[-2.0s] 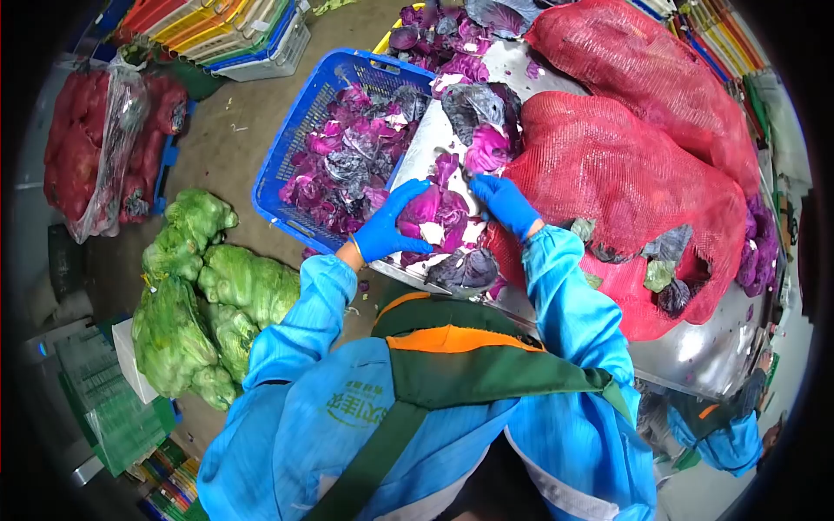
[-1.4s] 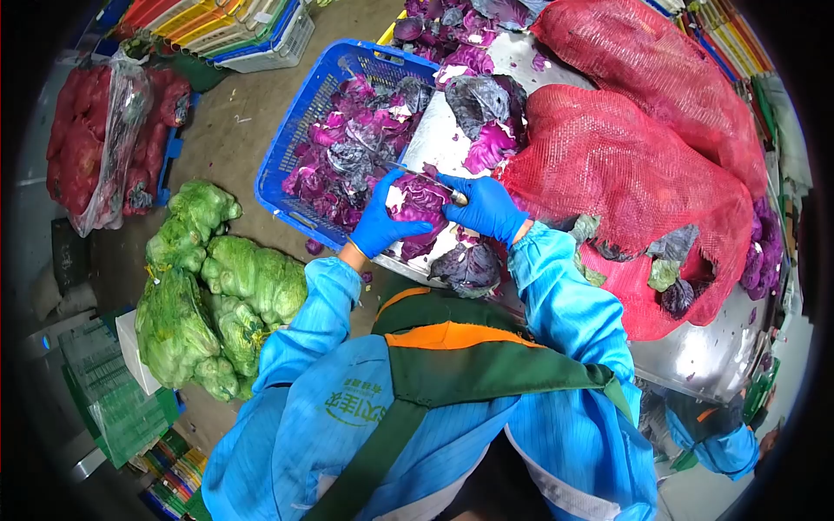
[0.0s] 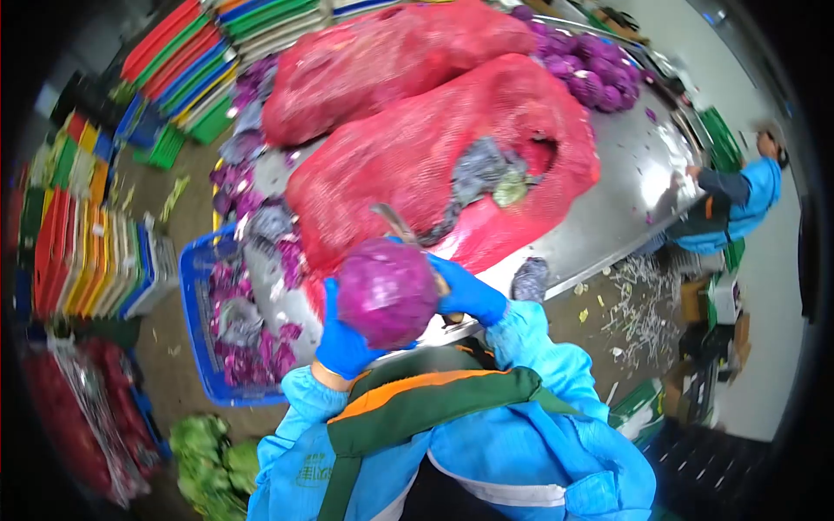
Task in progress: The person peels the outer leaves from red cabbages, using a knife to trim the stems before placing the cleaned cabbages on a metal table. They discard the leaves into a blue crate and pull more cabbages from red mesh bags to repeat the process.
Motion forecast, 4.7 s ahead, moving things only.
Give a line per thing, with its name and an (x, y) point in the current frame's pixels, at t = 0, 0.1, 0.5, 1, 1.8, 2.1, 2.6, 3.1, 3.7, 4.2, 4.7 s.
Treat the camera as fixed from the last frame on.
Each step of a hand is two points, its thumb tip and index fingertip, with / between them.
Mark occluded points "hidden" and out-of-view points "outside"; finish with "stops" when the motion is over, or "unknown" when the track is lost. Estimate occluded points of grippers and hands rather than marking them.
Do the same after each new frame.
curved knife: (407, 237) (516, 308) (609, 262) (560, 258) (404, 249) (288, 297) (301, 314) (304, 304) (279, 290) (260, 278) (257, 290)
red cabbage: (387, 292) (502, 261) (615, 214) (649, 184) stops
large red cabbage: hidden hidden hidden (450, 210) (362, 301) (276, 346) (269, 323) (272, 311) (271, 308) (265, 320) (260, 331)
left hand: (395, 318)/(398, 279) (433, 254)/(478, 257) (488, 216)/(472, 182) (456, 213)/(418, 186) (328, 332)/(300, 295) (264, 357)/(238, 330) (266, 316)/(236, 306) (263, 298)/(241, 293) (256, 291)/(241, 286) (227, 310)/(224, 309) (267, 334)/(234, 329)
right hand: (428, 305)/(402, 252) (504, 284)/(485, 252) (628, 238)/(611, 234) (576, 187)/(570, 177) (414, 274)/(392, 271) (294, 335)/(292, 309) (310, 330)/(299, 300) (308, 318)/(312, 311) (309, 294)/(310, 291) (265, 287)/(282, 298) (271, 298)/(281, 308)

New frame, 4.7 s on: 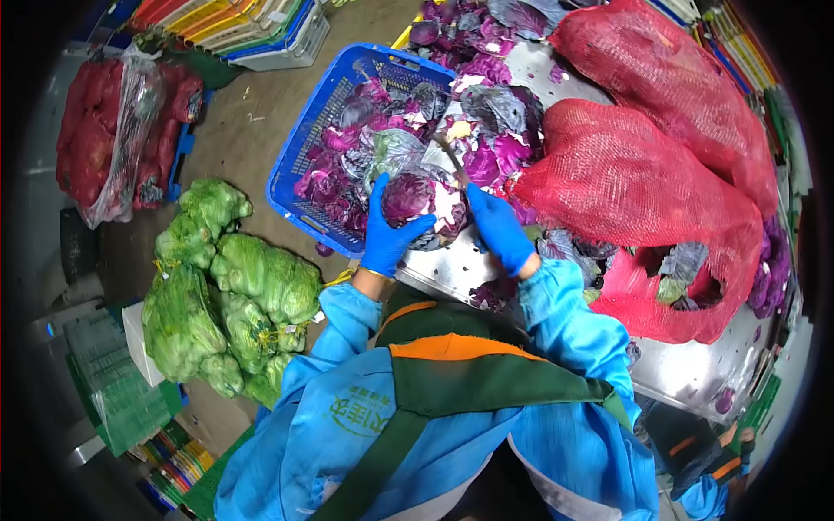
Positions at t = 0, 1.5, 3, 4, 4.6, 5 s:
curved knife: (455, 164) (451, 153) (433, 193) (438, 155) (465, 200) (467, 182)
large red cabbage: (424, 207) (419, 202) (426, 214) (435, 199) (451, 213) (461, 225)
left hand: (435, 220)/(388, 176) (421, 220)/(416, 159) (442, 227)/(402, 177) (438, 198)/(409, 167) (445, 219)/(434, 175) (465, 228)/(451, 173)
right hand: (468, 189)/(459, 200) (449, 171)/(449, 153) (454, 201)/(447, 166) (459, 177)/(458, 150) (474, 211)/(484, 161) (479, 200)/(467, 164)

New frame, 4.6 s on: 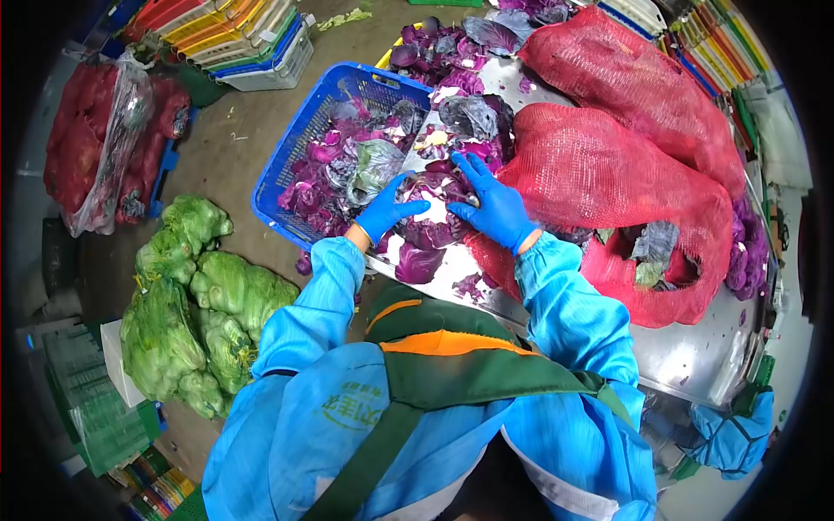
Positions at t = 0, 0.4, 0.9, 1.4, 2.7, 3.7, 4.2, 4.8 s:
curved knife: (446, 186) (447, 175) (473, 143) (462, 185) (428, 178) (439, 159) (468, 142) (432, 178)
left hand: (428, 208)/(416, 173) (446, 216)/(432, 169) (423, 222)/(396, 188) (435, 216)/(391, 176) (436, 221)/(396, 174) (447, 229)/(407, 179) (407, 216)/(421, 156) (440, 220)/(387, 167)
right hand: (455, 196)/(462, 151) (458, 191)/(446, 160) (461, 177)/(464, 148) (449, 217)/(458, 204) (445, 194)/(443, 159) (454, 172)/(457, 158) (453, 159)/(465, 133) (447, 194)/(450, 161)

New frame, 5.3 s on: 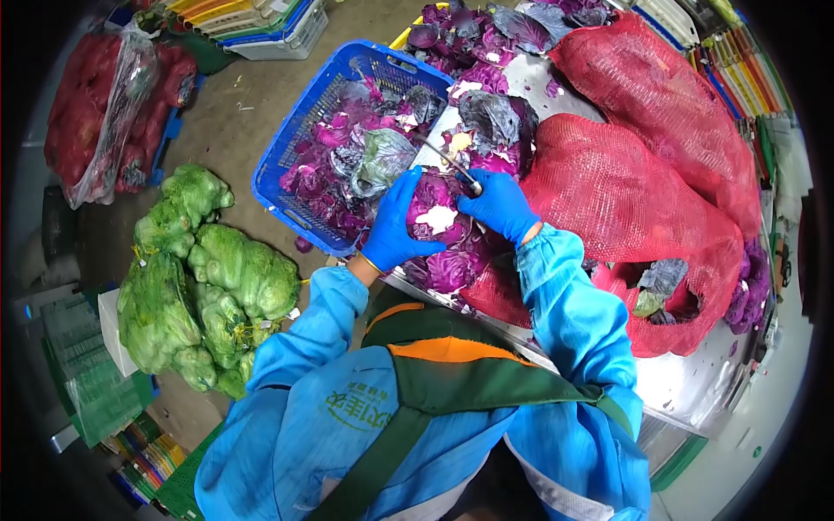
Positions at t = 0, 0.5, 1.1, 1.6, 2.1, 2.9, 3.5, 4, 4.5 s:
curved knife: (450, 160) (463, 161) (488, 147) (463, 173) (481, 155) (449, 166) (420, 179) (418, 173) (433, 188)
large red cabbage: (435, 211) (448, 214) (420, 216) (429, 210) (407, 213) (380, 204) (380, 206) (388, 201) (372, 223)
left hand: (443, 246)/(415, 171) (445, 255)/(435, 178) (424, 253)/(393, 181) (430, 237)/(395, 161) (409, 227)/(378, 165) (393, 204)/(373, 173) (403, 213)/(381, 166) (412, 218)/(386, 166) (389, 236)/(364, 184)
right hand: (462, 197)/(462, 175) (466, 207)/(466, 188) (462, 182)/(476, 173) (459, 210)/(462, 213) (472, 184)/(476, 190) (448, 202)/(453, 199) (436, 199)/(433, 175) (437, 200)/(441, 178) (422, 216)/(434, 203)

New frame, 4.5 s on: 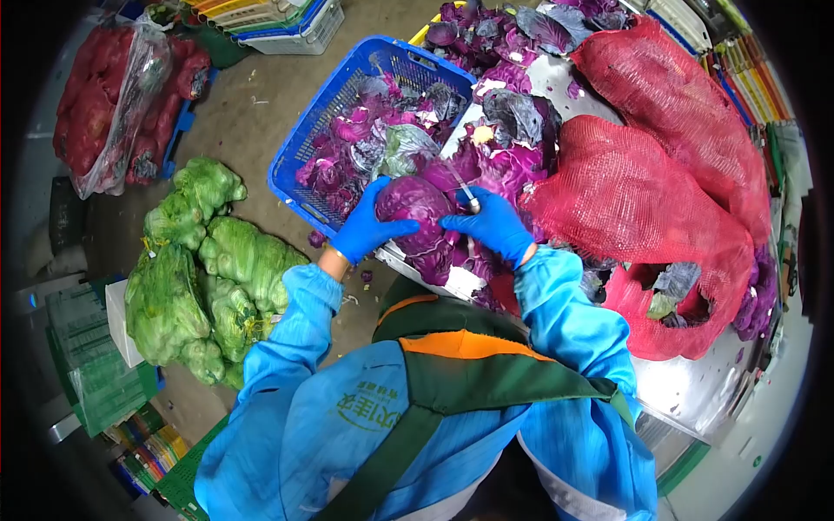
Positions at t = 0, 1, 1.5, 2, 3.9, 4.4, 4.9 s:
curved knife: (460, 184) (446, 142) (510, 139) hidden hidden (640, 339) (614, 234)
large red cabbage: (414, 214) (394, 165) (373, 150) (360, 178) (730, 345) stops
small red cabbage: hidden hidden hidden hidden (671, 301) (634, 294) (553, 240)
left hand: (416, 231)/(389, 178) (402, 178)/(351, 143) (335, 166)/(340, 140) (361, 167)/(394, 140) (640, 286)/(637, 256) (632, 276)/(627, 252) (541, 251)/(528, 193)
right hand: (449, 211)/(460, 199) (433, 195)/(444, 147) (475, 169)/(492, 154) (472, 230)/(517, 190) (680, 318)/(689, 299) (644, 323)/(660, 306) (575, 258)/(591, 221)

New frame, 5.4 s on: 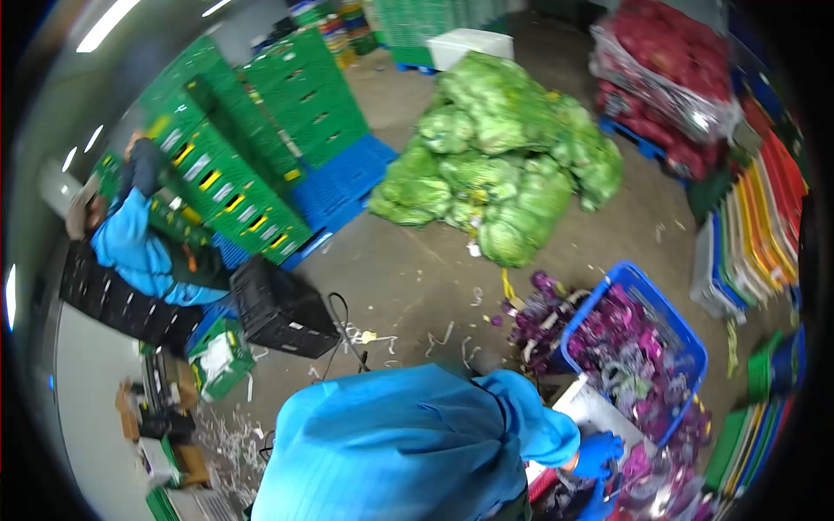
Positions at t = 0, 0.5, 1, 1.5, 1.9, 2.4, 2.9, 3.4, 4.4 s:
curved knife: hidden hidden hidden hidden hidden hidden (578, 446) (600, 434) (620, 431)
small red cabbage: (584, 494) (582, 477) (580, 463) (592, 456) (587, 456) (613, 428) (616, 424) (618, 416) (615, 427)
left hand: (602, 473)/(618, 453) (589, 485)/(614, 445) (580, 482)/(605, 453) (577, 467)/(620, 444) (572, 458)/(614, 451) (594, 436)/(638, 416) (600, 433)/(638, 412) (603, 426)/(639, 404) (605, 433)/(627, 412)
right hand: (601, 480)/(618, 479) (602, 458)/(620, 451) (592, 460)/(601, 451) (610, 464)/(603, 468) (595, 473)/(592, 474) (596, 475)/(607, 478) (579, 440)/(578, 439) (587, 439)/(600, 441) (606, 447)/(637, 445)

